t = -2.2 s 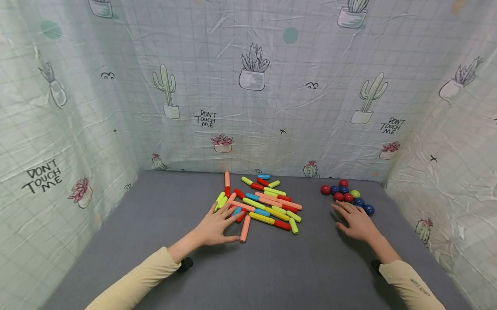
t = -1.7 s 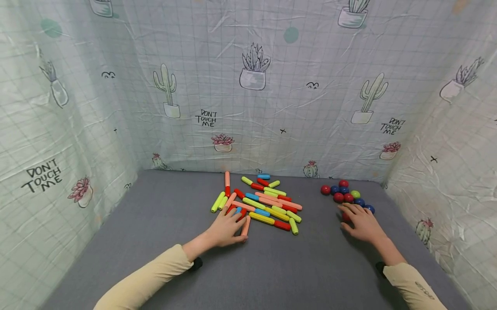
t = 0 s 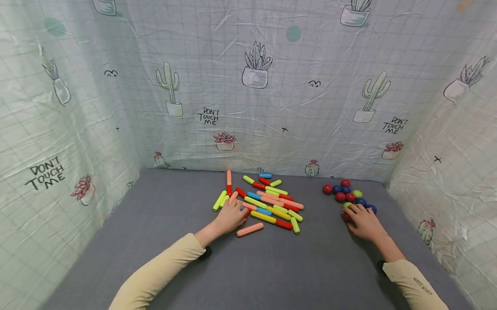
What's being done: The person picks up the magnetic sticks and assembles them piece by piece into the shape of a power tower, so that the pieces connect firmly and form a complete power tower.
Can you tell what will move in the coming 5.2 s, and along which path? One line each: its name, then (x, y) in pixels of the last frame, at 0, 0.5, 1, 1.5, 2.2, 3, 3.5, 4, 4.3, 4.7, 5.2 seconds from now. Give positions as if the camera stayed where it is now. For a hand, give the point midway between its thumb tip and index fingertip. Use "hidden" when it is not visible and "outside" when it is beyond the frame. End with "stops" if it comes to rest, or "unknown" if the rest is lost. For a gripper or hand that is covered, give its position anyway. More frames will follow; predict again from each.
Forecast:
red magnetic ball: (347, 217) (347, 216) (337, 211) (324, 210) (285, 209) (274, 216) (269, 218) (261, 215) stops
short red magnetic stick: (247, 214) (247, 220) hidden hidden hidden (266, 220) hidden hidden hidden hidden hidden
left hand: (244, 217) (242, 219) (243, 218) (246, 214) (262, 219) (267, 220) (262, 222) (256, 223) stops
right hand: (344, 218) (345, 218) (334, 215) (320, 213) (281, 212) (273, 219) (275, 217) (295, 205) (287, 208) (285, 208) (287, 204)

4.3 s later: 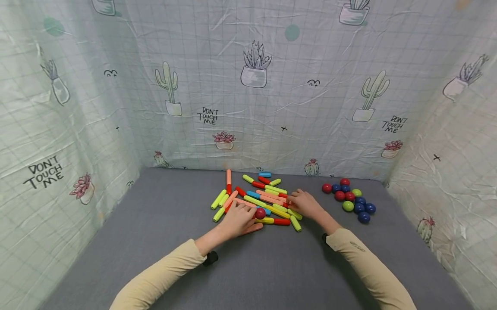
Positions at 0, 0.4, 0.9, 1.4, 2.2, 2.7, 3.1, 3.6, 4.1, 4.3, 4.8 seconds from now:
red magnetic ball: (260, 214) (261, 215) (260, 214) (259, 211) (262, 208) (261, 229) (265, 237) (267, 240) hidden hidden hidden
short red magnetic stick: hidden hidden hidden hidden hidden (258, 249) (264, 256) (269, 258) stops
short red magnetic stick: (287, 205) (287, 205) (287, 206) (287, 204) (275, 214) (273, 225) (274, 233) (277, 236) (272, 233) stops
red magnetic ball: (327, 188) (327, 188) (327, 188) (327, 188) (327, 188) (327, 188) (327, 188) (327, 188) (325, 187) (324, 188) (294, 209)
left hand: (255, 221) (256, 221) (255, 221) (254, 219) (257, 213) (264, 229) (267, 239) (267, 247) stops
right hand: (287, 207) (284, 207) (286, 203) (283, 206) (270, 216) (269, 228) (271, 235) (305, 208) (322, 190) (322, 192) (291, 212)

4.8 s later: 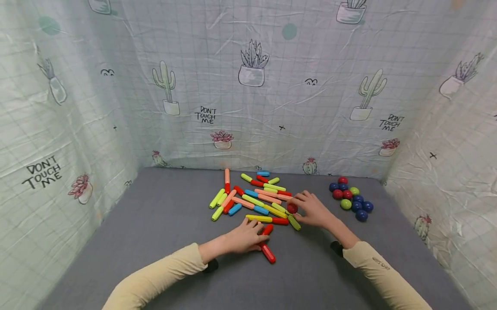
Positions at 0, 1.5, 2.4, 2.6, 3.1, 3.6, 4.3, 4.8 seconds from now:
red magnetic ball: (292, 208) (280, 227) (280, 228) (280, 227) (280, 227) (279, 231) (277, 227) (274, 224)
right hand: (289, 211) (278, 229) (278, 227) (279, 227) (280, 221) (275, 215) (270, 216) (280, 228)

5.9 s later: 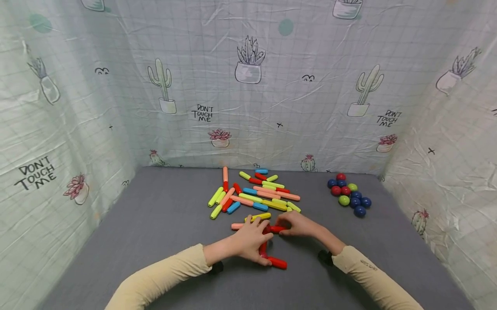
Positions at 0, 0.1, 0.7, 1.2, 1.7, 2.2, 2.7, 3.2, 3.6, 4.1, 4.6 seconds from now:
short red magnetic stick: (278, 263) (279, 260) (279, 250) (278, 251) (278, 251) (278, 251) (278, 251) (278, 252) (277, 256) (276, 254) (281, 253)
blue magnetic ball: (360, 211) (360, 211) (360, 211) hidden hidden hidden (358, 211) (318, 220) (294, 232) (288, 230) (289, 231)
long salmon magnetic stick: (241, 226) (239, 227) (236, 226) hidden hidden hidden hidden (230, 216) stops
left hand: (272, 251) (272, 249) (274, 242) (261, 225) (254, 226) (248, 221) (260, 222) (278, 242) (276, 235) (275, 230) (278, 256)
right hand: (276, 232) (276, 232) (316, 197) (343, 197) (346, 205) (353, 206) (353, 215) (315, 222) (290, 235) (285, 233) (286, 235)

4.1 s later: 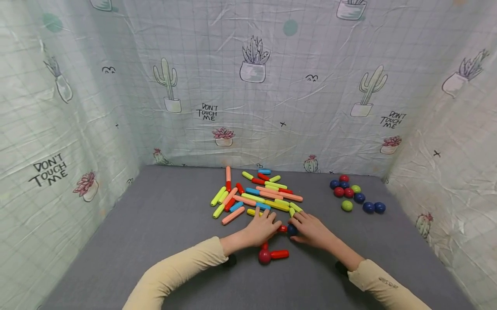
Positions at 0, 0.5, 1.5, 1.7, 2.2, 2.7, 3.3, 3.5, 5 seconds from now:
red magnetic ball: (265, 257) hidden hidden hidden hidden hidden hidden hidden (265, 246)
short red magnetic stick: (280, 254) (284, 253) (283, 242) (283, 242) (276, 245) stops
short red magnetic stick: (265, 246) hidden hidden hidden (266, 232) (270, 233) stops
red magnetic ball: hidden (263, 226) (266, 222) (266, 222) (266, 222) (275, 223) stops
blue magnetic ball: (292, 230) (293, 232) (290, 237) (290, 237) (289, 240) (294, 247) stops
short lime magnetic stick: (292, 213) (292, 213) (292, 213) (292, 213) (292, 213) (293, 209) (279, 213) stops
left hand: (278, 231) (281, 256) (280, 246) (280, 246) (270, 248) (271, 251) (270, 249) (269, 250) (266, 248)
right hand: (288, 233) (289, 235) (289, 239) (289, 241) (294, 215) (291, 211) (278, 214) (276, 216) (297, 213)

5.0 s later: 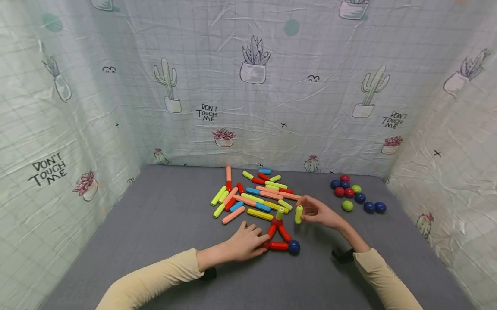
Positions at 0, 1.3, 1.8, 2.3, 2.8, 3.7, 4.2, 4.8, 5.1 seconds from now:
red magnetic ball: (266, 245) (274, 240) (275, 243) (278, 242) (285, 240) stops
short red magnetic stick: (280, 246) (287, 241) (291, 242) (293, 242) (299, 239) stops
short red magnetic stick: (272, 231) (280, 227) (281, 229) (284, 229) (290, 227) (293, 226) stops
red magnetic ball: (277, 221) (285, 218) (286, 219) (289, 218) (294, 216) stops
short red magnetic stick: (284, 233) (292, 229) (293, 228) (296, 229) (302, 227) stops
blue magnetic ball: (294, 247) (302, 244) (305, 244) (307, 243) (313, 241) stops
short lime magnetic stick: (280, 213) (288, 210) (289, 210) (293, 211) (298, 209) stops
short lime magnetic stick: (298, 214) (304, 236) (306, 236) (309, 237) (316, 233) stops
short lime magnetic stick: (285, 205) (285, 205) (285, 205) (285, 205) (285, 205) (287, 202) (288, 201) (290, 226) (289, 226)
left hand: (266, 247) (276, 242) (274, 216) (267, 211) (283, 201) (283, 205) (288, 205) (291, 227) (290, 229)
right hand: (297, 213) (301, 239) (302, 242) (306, 243) (313, 241) (315, 241) (315, 238) (317, 235) (328, 213)

